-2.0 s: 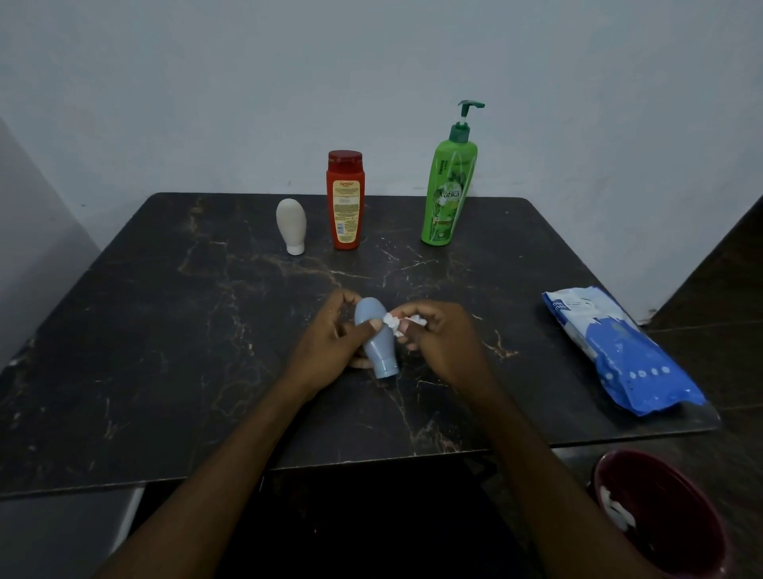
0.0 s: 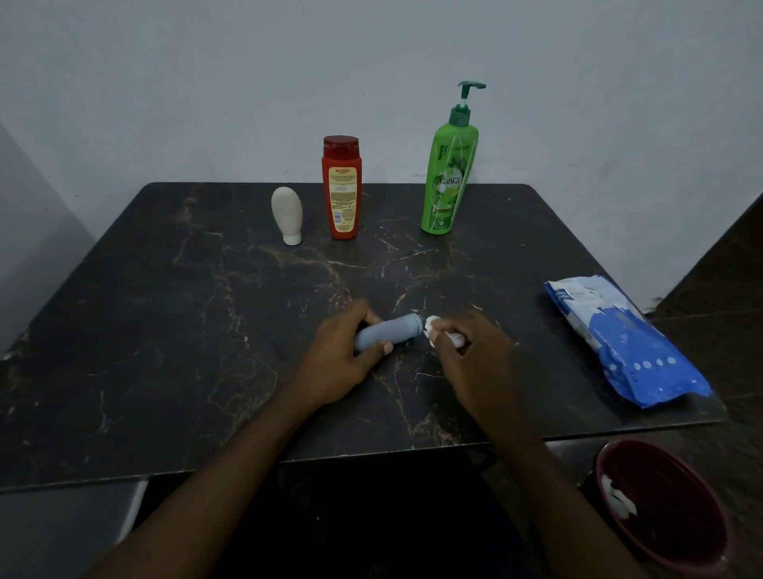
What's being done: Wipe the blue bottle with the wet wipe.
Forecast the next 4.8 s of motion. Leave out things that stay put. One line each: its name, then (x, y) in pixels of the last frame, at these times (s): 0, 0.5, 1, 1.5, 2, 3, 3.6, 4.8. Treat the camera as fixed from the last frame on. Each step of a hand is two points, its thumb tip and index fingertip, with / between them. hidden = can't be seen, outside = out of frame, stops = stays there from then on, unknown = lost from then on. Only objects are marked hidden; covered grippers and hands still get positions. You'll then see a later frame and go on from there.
crumpled white wet wipe: (434, 330) (426, 340) (422, 338) (413, 326) (413, 332) (434, 323) (434, 336) (430, 331)
left hand: (391, 346)/(381, 331) (385, 352)/(385, 342) (410, 351)/(397, 332) (403, 355)/(388, 342) (402, 356)/(388, 343) (402, 344)/(392, 335) stops
right hand: (443, 331)/(437, 331) (428, 338)/(425, 346) (432, 348)/(424, 345) (427, 333)/(420, 330) (422, 341)/(416, 339) (441, 334)/(434, 319) (435, 340)/(434, 336) (434, 335)/(431, 328)

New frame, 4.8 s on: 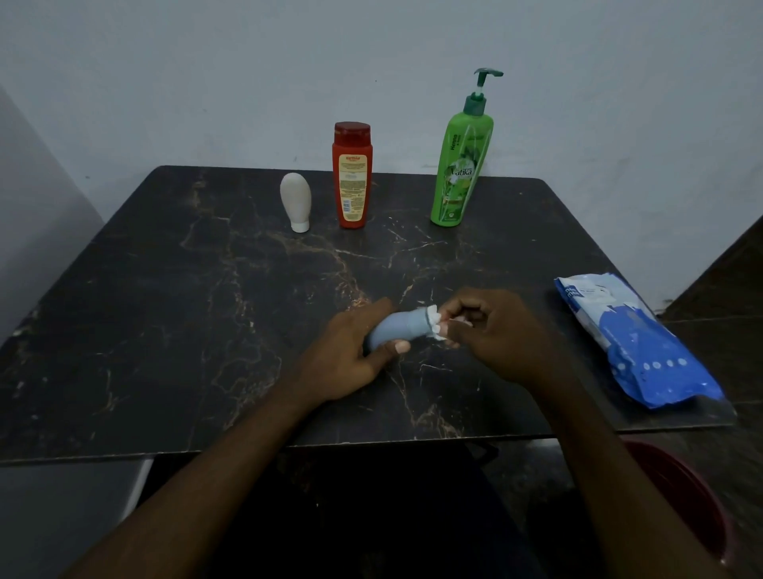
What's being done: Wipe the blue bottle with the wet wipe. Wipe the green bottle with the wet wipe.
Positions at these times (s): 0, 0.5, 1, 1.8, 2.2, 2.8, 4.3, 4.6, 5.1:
small blue bottle: (398, 327) (398, 329) (402, 323) (410, 213) (414, 183) (408, 195) stops
crumpled white wet wipe: (436, 322) (431, 309) (445, 326) (454, 250) (462, 229) (462, 229) (492, 226) (500, 259) (495, 329)
green pump bottle: (461, 166) (461, 166) (461, 166) (461, 166) (461, 166) (461, 166) (459, 165) (436, 207) (414, 312)
left hand: (410, 339)/(399, 331) (410, 341)/(400, 329) (408, 334)/(405, 316) (402, 200)/(402, 188) (403, 164)/(412, 160) (400, 176)/(404, 171) (476, 109)/(449, 115) (415, 151)/(406, 156) (356, 310)/(342, 299)
right hand: (441, 327)/(438, 319) (437, 316)/(435, 308) (451, 330)/(447, 325) (457, 250)/(456, 248) (464, 227)/(461, 227) (467, 229)/(463, 229) (496, 227)/(494, 224) (505, 268)/(507, 267) (502, 332)/(505, 322)

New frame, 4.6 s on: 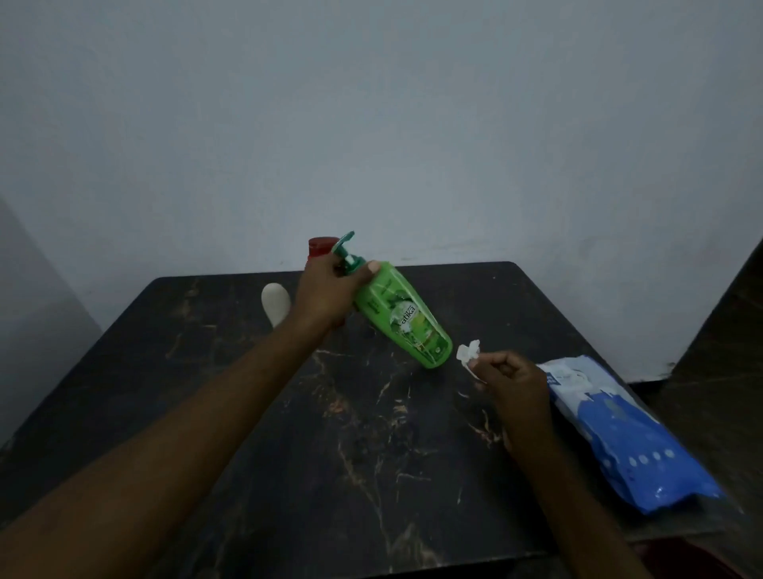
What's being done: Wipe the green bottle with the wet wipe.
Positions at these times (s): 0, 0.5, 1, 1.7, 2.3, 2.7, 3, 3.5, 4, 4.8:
crumpled white wet wipe: (469, 355) (468, 431) (452, 420) (336, 470) (335, 473) (441, 426) (385, 447) (461, 416) (459, 413) (387, 445)
green pump bottle: (399, 312) (384, 418) (380, 430) (381, 427) (384, 429) stops
left hand: (374, 265)/(368, 268) (325, 422)/(312, 410) (320, 454)/(323, 427) (320, 456)/(327, 440) (320, 457)/(327, 449) (319, 457)/(328, 449) (317, 459)/(325, 455) stops
right hand: (474, 364)/(475, 362) (475, 434)/(478, 422) (454, 423)/(455, 413) (343, 473)/(344, 486) (339, 474)/(337, 471) (446, 422)/(445, 418) (389, 449)/(386, 437) (469, 416)/(470, 409) (466, 416)/(465, 410) (390, 443)/(387, 438)

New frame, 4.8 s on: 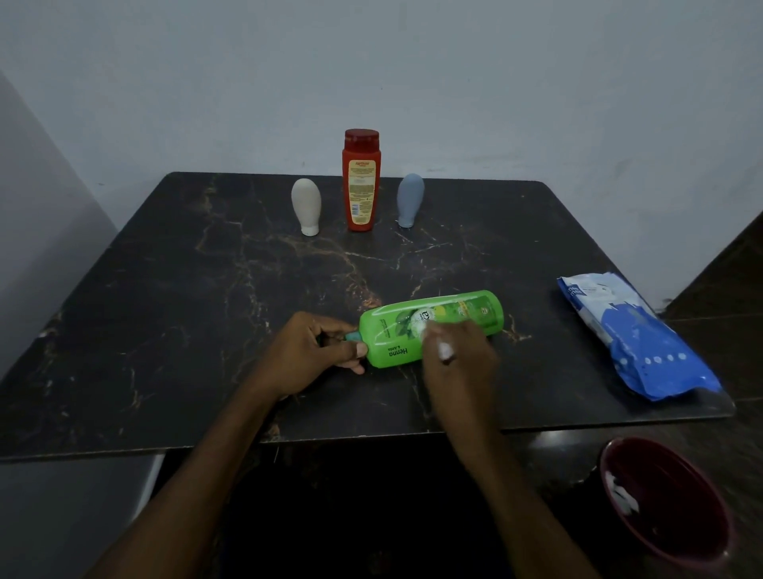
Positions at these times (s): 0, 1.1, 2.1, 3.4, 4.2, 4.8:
crumpled white wet wipe: (427, 333) (391, 331) (383, 331) (401, 324) (360, 324) (424, 307)
left hand: (360, 347)/(367, 338) (362, 348)/(366, 342) (362, 353)/(371, 338) (368, 357)/(373, 334) stops
right hand: (430, 331)/(426, 327) (394, 329)/(388, 325) (392, 332)/(391, 339) (409, 321)/(402, 326) (372, 332)/(369, 329) (437, 314)/(428, 300)

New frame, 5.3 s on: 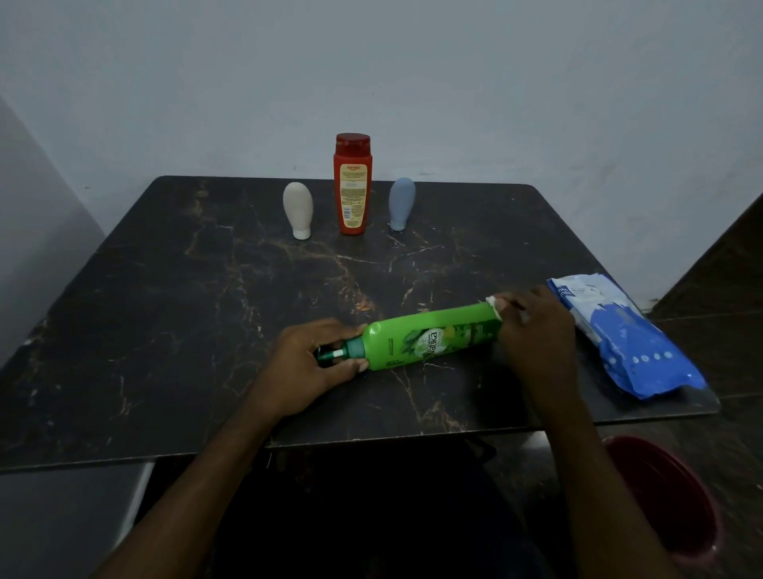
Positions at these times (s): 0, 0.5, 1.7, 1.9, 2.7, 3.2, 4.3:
crumpled white wet wipe: (494, 304) (396, 317) (470, 312) (487, 320) (398, 351) (407, 347) (425, 326)
left hand: (364, 362)/(363, 325) (363, 363)/(364, 326) (356, 353)/(363, 314) (362, 356)/(369, 319) (357, 364)/(353, 345) stops
right hand: (506, 303)/(499, 298) (408, 325)/(395, 309) (477, 311)/(474, 306) (492, 317)/(489, 310) (403, 347)/(399, 350) (410, 343)/(412, 351) (430, 322)/(431, 329)

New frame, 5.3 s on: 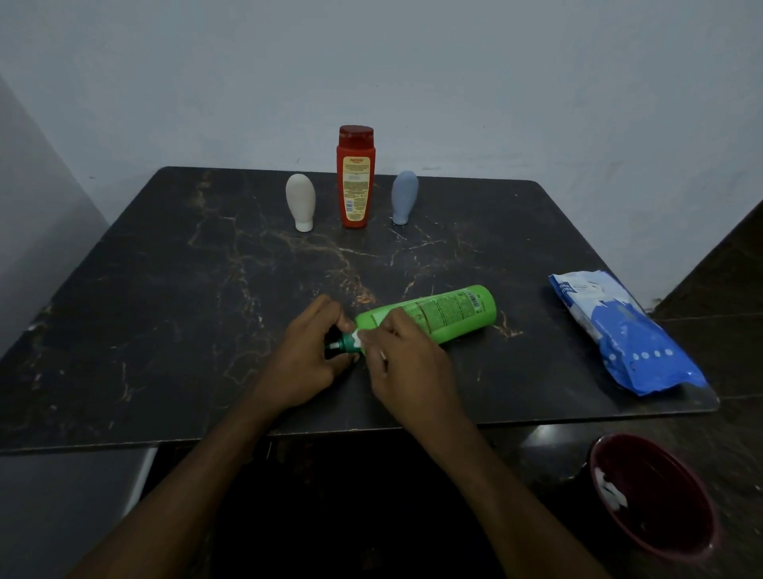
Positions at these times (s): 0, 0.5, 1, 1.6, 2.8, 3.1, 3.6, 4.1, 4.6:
crumpled white wet wipe: (358, 340) (355, 355) (475, 297) (494, 307) (414, 311) (493, 292) (487, 293) (412, 294) (353, 318)
left hand: (350, 354)/(347, 336) (351, 354)/(346, 336) (349, 355)/(347, 338) (360, 336)/(349, 322) (365, 345)/(355, 324) (365, 346)/(355, 325) (365, 345)/(355, 325) (364, 346)/(353, 326) (359, 348)/(348, 332)
right hand: (369, 342)/(363, 340) (369, 361)/(365, 360) (486, 297)/(478, 296) (501, 309)/(498, 301) (423, 314)/(420, 313) (503, 295)/(500, 290) (495, 294)/(491, 297) (422, 295)/(417, 290) (367, 332)/(360, 310)

